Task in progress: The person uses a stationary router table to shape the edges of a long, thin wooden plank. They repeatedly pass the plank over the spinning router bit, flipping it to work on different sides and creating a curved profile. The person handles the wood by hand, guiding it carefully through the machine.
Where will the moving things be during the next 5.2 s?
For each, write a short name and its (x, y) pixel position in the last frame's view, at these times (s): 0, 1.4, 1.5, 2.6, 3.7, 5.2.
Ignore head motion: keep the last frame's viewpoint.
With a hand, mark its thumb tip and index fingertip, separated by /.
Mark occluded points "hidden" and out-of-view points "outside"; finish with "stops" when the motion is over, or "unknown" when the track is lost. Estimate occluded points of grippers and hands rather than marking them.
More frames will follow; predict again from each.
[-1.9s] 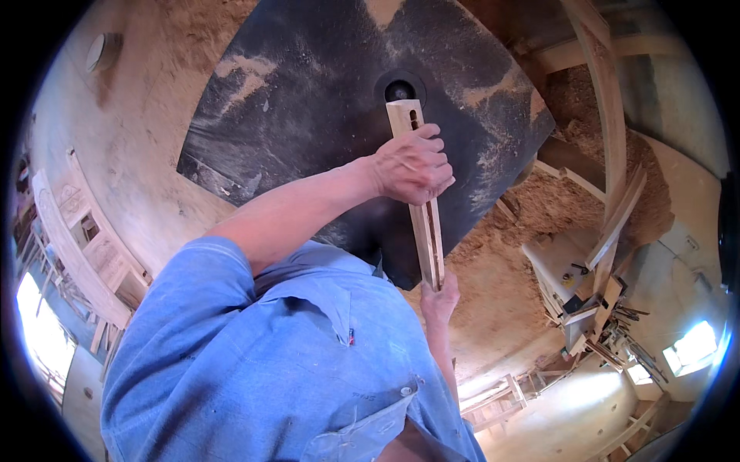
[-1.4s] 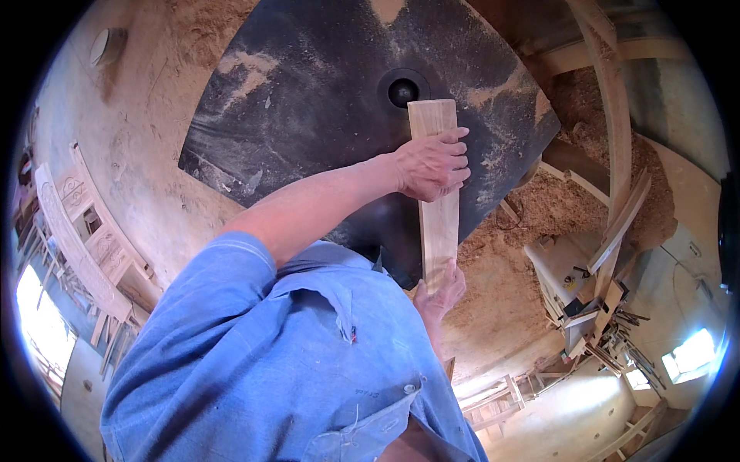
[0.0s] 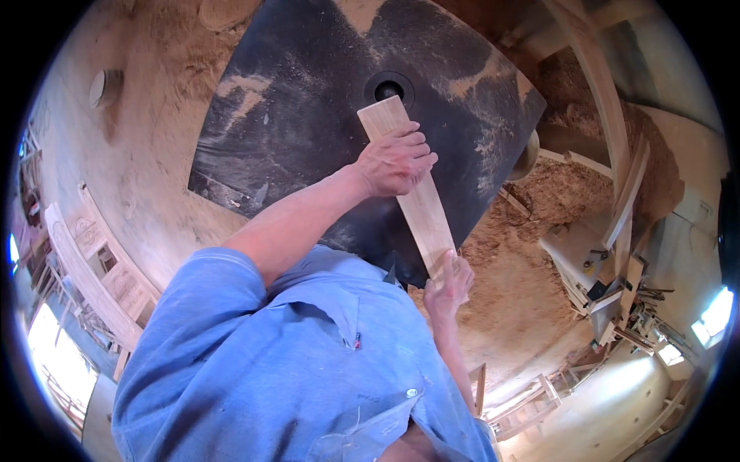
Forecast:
curved grooved wooden plank with dark knots: (417, 194) (378, 191) (373, 193) (385, 175) (387, 173) (383, 153)
left hand: (422, 168)/(430, 161) (336, 204)/(313, 174) (296, 179)/(272, 152) (327, 88)/(319, 65) (341, 84)/(330, 58) (336, 60)/(318, 39)

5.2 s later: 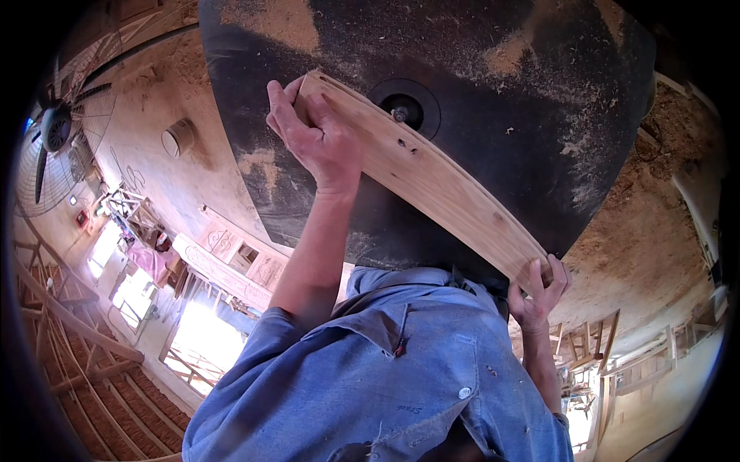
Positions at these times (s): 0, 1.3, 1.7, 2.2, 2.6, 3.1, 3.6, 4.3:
curved grooved wooden plank with dark knots: (432, 179) (412, 166) (423, 171) (396, 155) (375, 145) (381, 148) (360, 138) (347, 135)
left hand: (316, 95)/(282, 81) (296, 62)/(243, 73) (320, 72)/(251, 81) (279, 59)/(214, 73) (248, 51)/(197, 70) (250, 58)/(197, 77) (220, 58)/(179, 78) (204, 70)/(167, 96)
right hand: (524, 279)/(532, 260) (507, 265)/(514, 240) (518, 270)/(526, 248) (500, 255)/(500, 237) (479, 234)/(474, 222) (488, 237)/(480, 226) (456, 221)/(448, 209) (440, 217)/(431, 201)

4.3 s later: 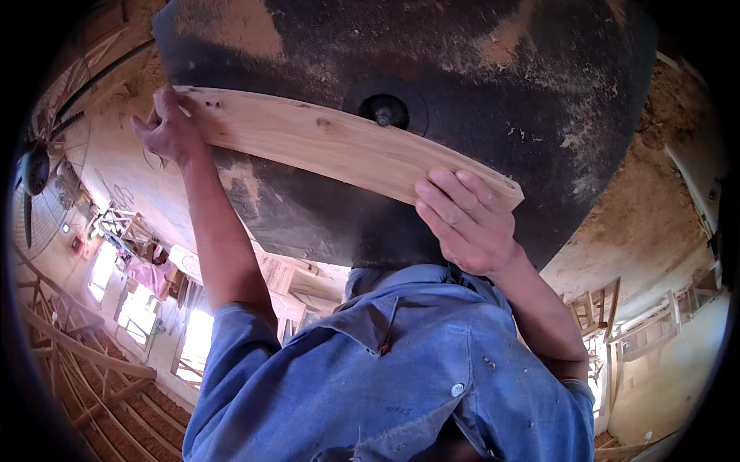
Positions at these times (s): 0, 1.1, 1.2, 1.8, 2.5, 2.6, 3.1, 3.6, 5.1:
curved grooved wooden plank with dark knots: (330, 140) (317, 142) (315, 142) (303, 145) (297, 143) (301, 146) (304, 173) (370, 242) (668, 302)
left hand: (170, 88)/(137, 120) (158, 104)/(136, 133) (156, 105)/(135, 133) (153, 115)/(132, 148) (156, 124)/(135, 150) (159, 126)/(136, 149) (197, 172)/(199, 168) (381, 234)/(362, 202) (634, 318)/(651, 302)
right hand: (436, 218)/(426, 203) (416, 211)/(407, 194) (414, 211)/(404, 193) (396, 203)/(382, 184) (387, 202)/(368, 182) (398, 206)/(376, 182) (461, 213)/(450, 204) (467, 282)/(469, 281) (654, 312)/(659, 286)

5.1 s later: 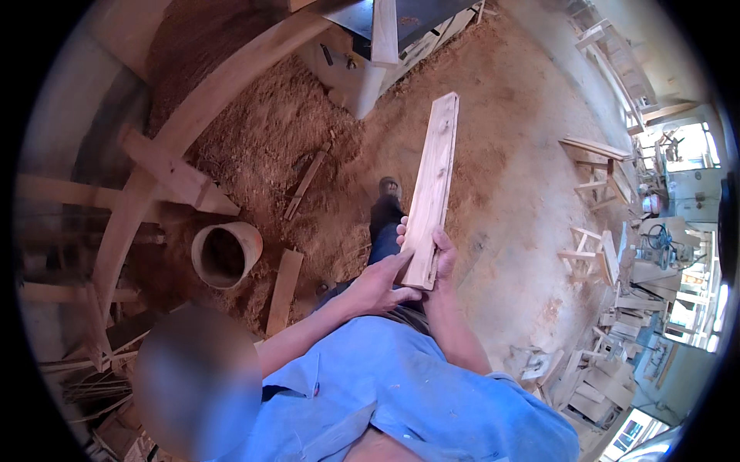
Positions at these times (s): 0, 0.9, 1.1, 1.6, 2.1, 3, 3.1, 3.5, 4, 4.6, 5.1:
curved grooved wooden plank with dark knots: (434, 187) (445, 41) (442, 36) (421, 60) (397, 77) (270, 289) (265, 302) (253, 361) (222, 281) (398, 17) (405, 17)
left hand: (413, 300)/(411, 249) (421, 105)/(411, 109) (419, 90)/(416, 93) (403, 166)/(397, 162) (349, 205)/(343, 195) (276, 301)/(274, 297) (270, 312)/(267, 307) (262, 361)/(256, 354) (205, 322)/(196, 313) (271, 276)/(264, 265) (202, 189)/(185, 195)
right hand: (438, 230)/(408, 218) (463, 72)/(423, 70) (458, 74)/(419, 75) (418, 103)/(402, 100) (405, 81)/(382, 65) (342, 177)/(339, 183) (327, 192)/(327, 195) (305, 316)/(290, 287) (319, 335)/(309, 279) (383, 66)/(417, 51) (400, 62)/(419, 49)

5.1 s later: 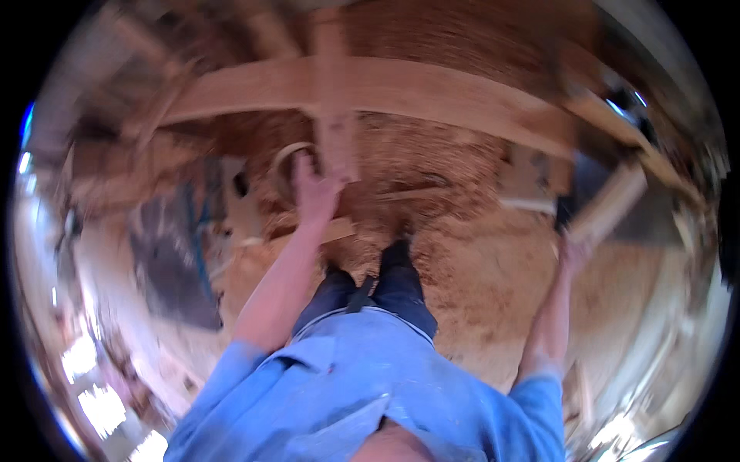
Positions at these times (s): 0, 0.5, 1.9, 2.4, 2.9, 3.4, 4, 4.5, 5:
curved grooved wooden plank: (334, 102) (327, 144) (184, 328) (184, 295) (168, 287) (164, 291) (160, 303) (174, 284) (170, 284)
left hand: (337, 169)/(318, 151) (342, 222)/(343, 210) (191, 320)/(186, 314) (188, 271)/(187, 271) (180, 268)/(177, 267) (180, 277)/(176, 274) (169, 294)/(164, 289) (179, 268)/(177, 262) (177, 269)/(177, 268)
right hand: (561, 232)/(582, 237) (333, 196)/(371, 163) (225, 329)/(207, 316) (230, 320)/(216, 297) (221, 317)/(208, 294) (221, 320)/(205, 299) (223, 330)/(221, 309) (229, 314)/(215, 287) (229, 321)/(216, 295)

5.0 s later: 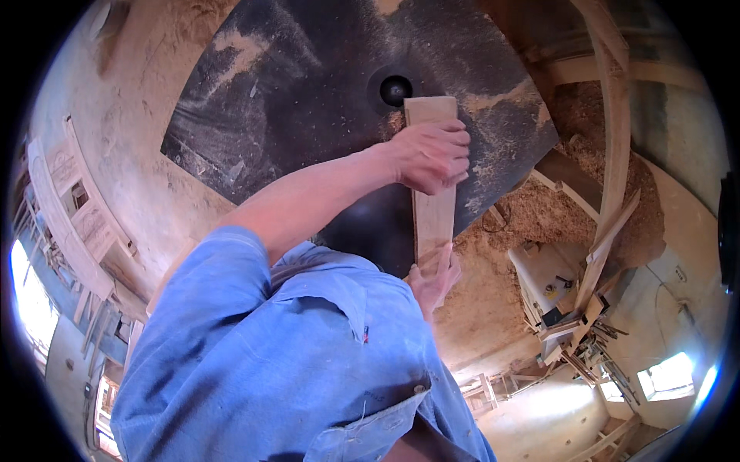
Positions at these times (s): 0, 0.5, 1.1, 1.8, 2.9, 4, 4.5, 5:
curved grooved wooden plank: (434, 194) (429, 197) (429, 193) (413, 213) (415, 205) (404, 195) (384, 203) (381, 198)
left hand: (457, 182)/(452, 174) (444, 180)/(445, 173) (441, 174)/(441, 168) (430, 199)/(440, 193) (428, 175)/(421, 178) (314, 102)/(313, 59) (295, 116)/(284, 85) (321, 83)/(323, 62)
right hand: (417, 270)/(449, 245) (422, 270)/(447, 243) (415, 269)/(440, 241) (421, 283)/(438, 248) (426, 267)/(436, 248) (452, 279)/(461, 260) (430, 280)/(445, 263) (445, 272)/(439, 267)

